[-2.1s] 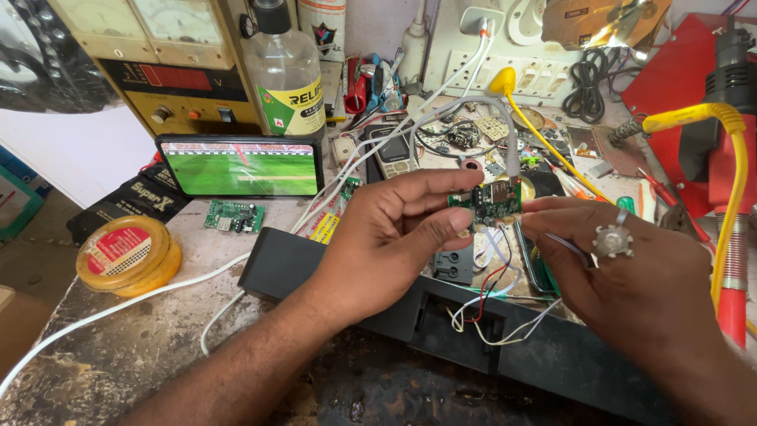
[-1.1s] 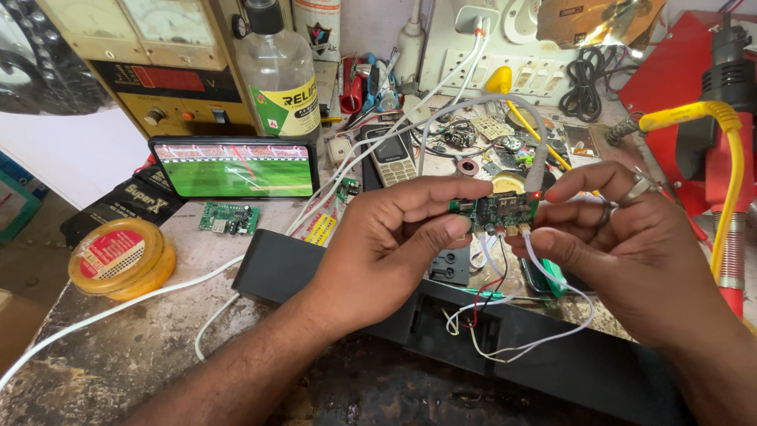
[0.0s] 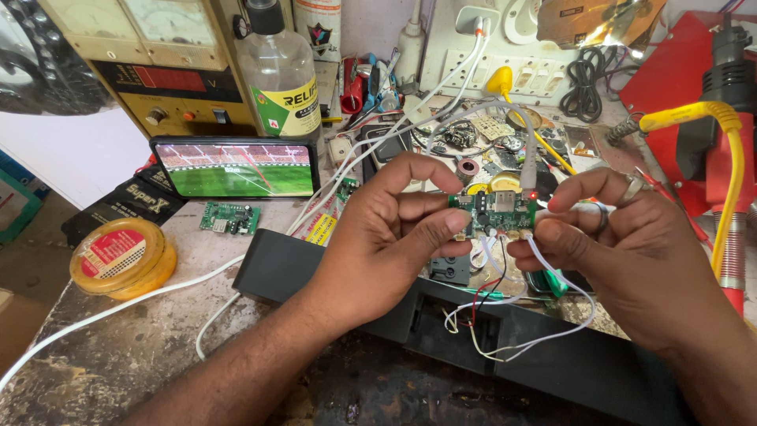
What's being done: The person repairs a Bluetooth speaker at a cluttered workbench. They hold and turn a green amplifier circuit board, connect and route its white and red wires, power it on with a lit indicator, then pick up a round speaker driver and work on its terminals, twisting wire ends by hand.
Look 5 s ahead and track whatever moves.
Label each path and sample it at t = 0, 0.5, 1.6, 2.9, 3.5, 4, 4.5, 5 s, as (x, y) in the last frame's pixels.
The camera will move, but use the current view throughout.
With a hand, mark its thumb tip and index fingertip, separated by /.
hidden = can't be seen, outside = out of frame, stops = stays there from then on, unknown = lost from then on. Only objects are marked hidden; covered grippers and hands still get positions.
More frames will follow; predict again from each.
white wire with small connector: (575, 289) (576, 290) (575, 294) (577, 285) (540, 304) (552, 304) (556, 299) (550, 303)
left hand: (458, 219)/(458, 190) (460, 224)/(464, 178) (461, 225)/(470, 197) (463, 231)/(472, 196) (488, 256)/(502, 228) (476, 240)/(475, 210) (468, 235)/(470, 210) (473, 241)/(474, 217)
right hand: (547, 230)/(556, 215) (549, 223)/(554, 202) (547, 230)/(550, 202) (556, 221)/(547, 210) (535, 231)/(539, 221) (530, 227)/(538, 219) (536, 227)/(539, 216) (536, 233)/(549, 223)

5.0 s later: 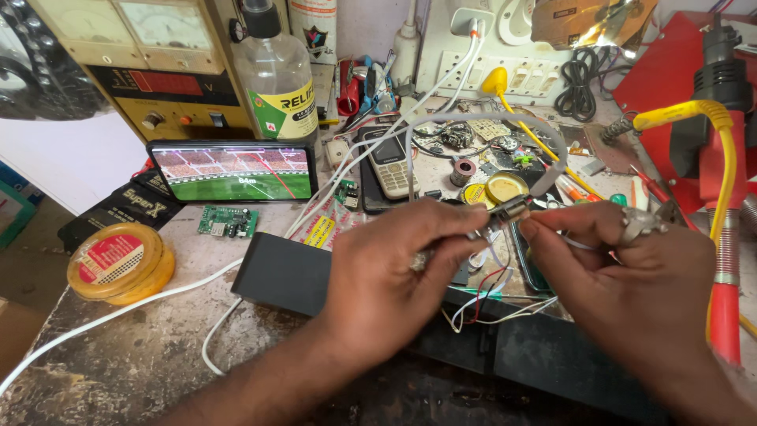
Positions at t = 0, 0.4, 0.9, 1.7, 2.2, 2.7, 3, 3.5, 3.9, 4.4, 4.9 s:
green amplifier circuit board with attached leads: (499, 214) (499, 214) (507, 218) (478, 185) (479, 191) (483, 194) (490, 201) (488, 198) (487, 196) (490, 203) (484, 203)
white wire with small connector: (549, 302) (546, 302) (536, 316) (524, 304) (535, 289) (538, 291) (525, 311) (524, 309) (534, 296) (528, 308) (476, 246)
left hand: (471, 241)/(473, 217) (477, 242)/(474, 218) (495, 249)/(487, 225) (484, 197)/(475, 179) (489, 203)/(478, 192) (490, 207)/(479, 190) (493, 212)/(482, 202) (489, 211)/(480, 196) (494, 211)/(473, 203) (491, 221)/(475, 212) (466, 193)/(460, 176)
right hand: (534, 233)/(546, 222) (535, 229)/(549, 224) (531, 224)/(553, 229) (497, 204)/(507, 193) (505, 209)/(515, 205) (509, 216)/(520, 213) (503, 224)/(518, 219) (504, 223)/(514, 216) (517, 223)/(523, 211) (507, 226)/(519, 216) (484, 245)/(496, 237)

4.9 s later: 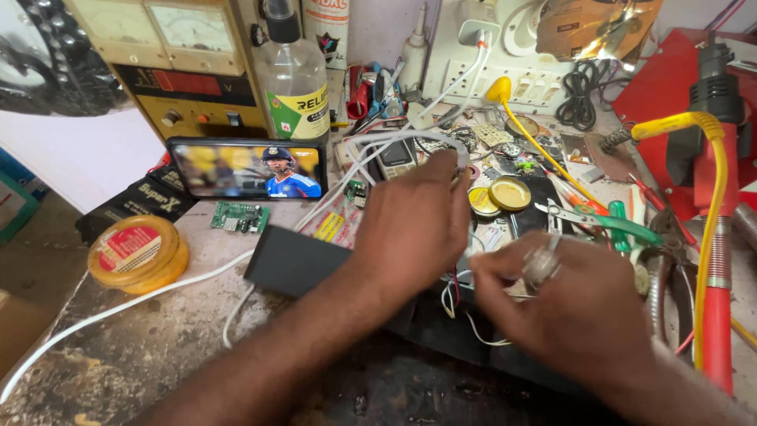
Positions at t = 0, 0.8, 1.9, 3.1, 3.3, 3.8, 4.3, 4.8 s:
green amplifier circuit board with attached leads: (487, 206) (478, 205) (485, 195) (501, 195) (500, 194) (509, 202) (514, 205) (505, 211)
white wire with small connector: (479, 246) (519, 259) (514, 234) (533, 311) (536, 244) (520, 328) (516, 331) (512, 333)
left hand: (471, 195)/(465, 179) (487, 224)/(477, 219) (468, 193)/(484, 172) (472, 229)/(500, 175) (467, 225)/(499, 171) (476, 234)/(503, 178) (490, 225)/(511, 183) (485, 225)/(499, 190)
right hand: (487, 246)/(499, 239) (514, 218)/(522, 195) (530, 243)/(512, 221) (503, 245)/(505, 219) (505, 241)/(509, 218) (502, 247)/(509, 236) (511, 272)/(500, 245) (500, 266)/(495, 241)

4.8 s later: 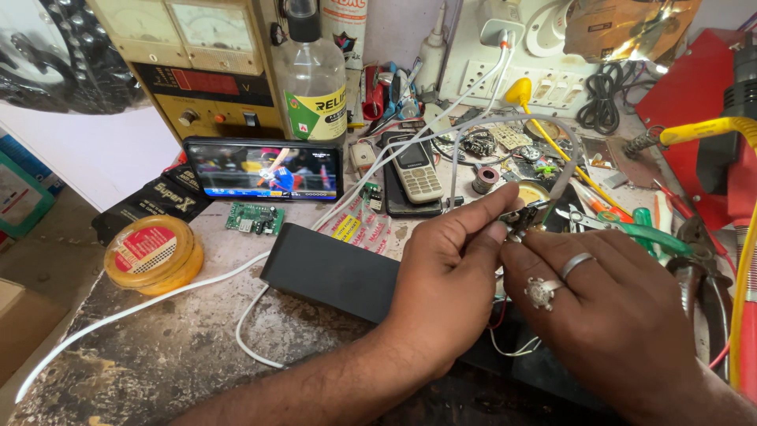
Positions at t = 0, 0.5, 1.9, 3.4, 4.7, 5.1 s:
green amplifier circuit board with attached leads: (525, 217) (519, 214) (509, 204) (535, 214) (524, 212) (523, 213)
white wire with small connector: (532, 343) (532, 344) (525, 343) (573, 299) stops
left hand: (504, 230)/(519, 194) (497, 224)/(508, 182) (482, 209)/(491, 168) (502, 230)/(505, 206) (490, 207)/(503, 191) (487, 205)/(501, 190)
right hand: (519, 273)/(515, 247) (511, 267)/(507, 251) (504, 260)/(492, 247) (575, 204)/(557, 201) (578, 209)/(555, 196) (578, 209)/(556, 192)

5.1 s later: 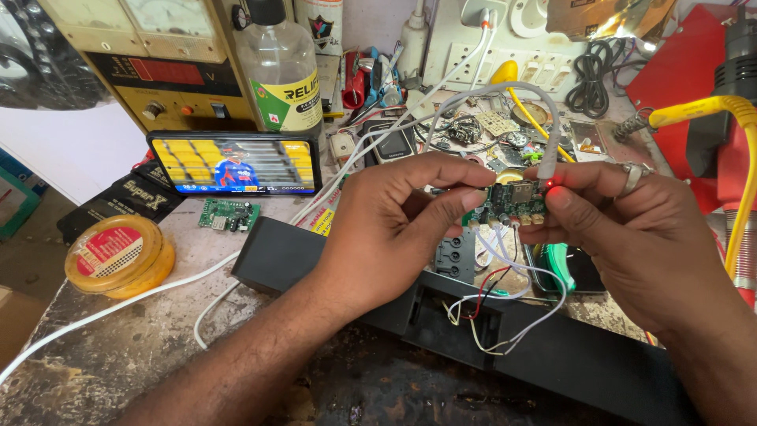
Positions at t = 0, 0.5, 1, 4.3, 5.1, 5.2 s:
green amplifier circuit board with attached leads: (509, 202) (514, 216) (516, 304) (547, 314) (532, 274) (533, 277)
long black Bluetooth speaker: (454, 322) (451, 340) (447, 346) (481, 319) stops
white wire with small connector: (562, 290) (556, 320) (510, 403) (547, 424) (559, 371) (578, 377)
left hand: (470, 195)/(484, 180) (475, 204)/(492, 191) (482, 275)/(501, 268) (508, 285)/(524, 276) (502, 252)/(516, 244) (506, 270)/(530, 252)
right hand: (565, 197)/(543, 180) (571, 407)/(573, 334) (606, 422)/(621, 360) (630, 418)/(687, 347) (566, 286)/(575, 229) (574, 282)/(575, 242)

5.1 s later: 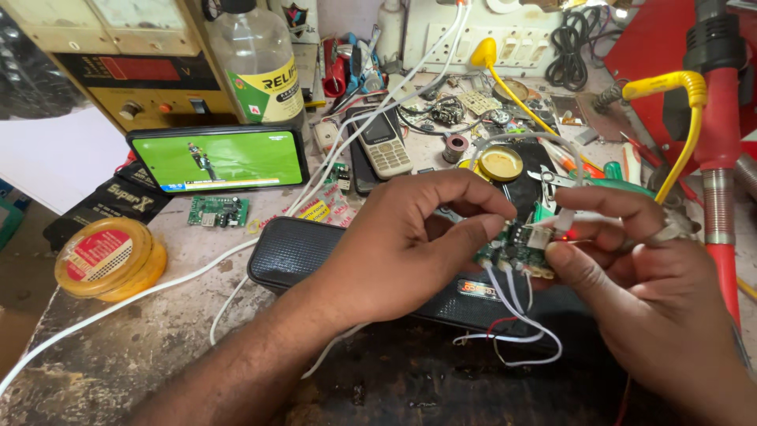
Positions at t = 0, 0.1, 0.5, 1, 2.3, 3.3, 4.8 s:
green amplifier circuit board with attached leads: (522, 248) (523, 251) (535, 262) (536, 266) (673, 285) (616, 268) (511, 265)
long black Bluetooth speaker: (473, 296) (473, 296) (473, 296) (473, 296) (474, 327) (584, 363) (434, 289)
white wire with small connector: (554, 340) (571, 343) (572, 357) (580, 359) (643, 353) (613, 310) (467, 306)
left hand: (491, 228)/(504, 219) (496, 245)/(518, 226) (509, 263)/(530, 235) (398, 249)/(365, 181) (270, 256)/(230, 186) (259, 234)/(236, 205) (278, 265)/(262, 229)
right hand: (556, 258)/(562, 202) (563, 253)/(562, 215) (584, 281)/(578, 238) (549, 279)/(535, 244) (667, 278)/(675, 230) (647, 262)/(643, 232) (541, 307)/(526, 251)

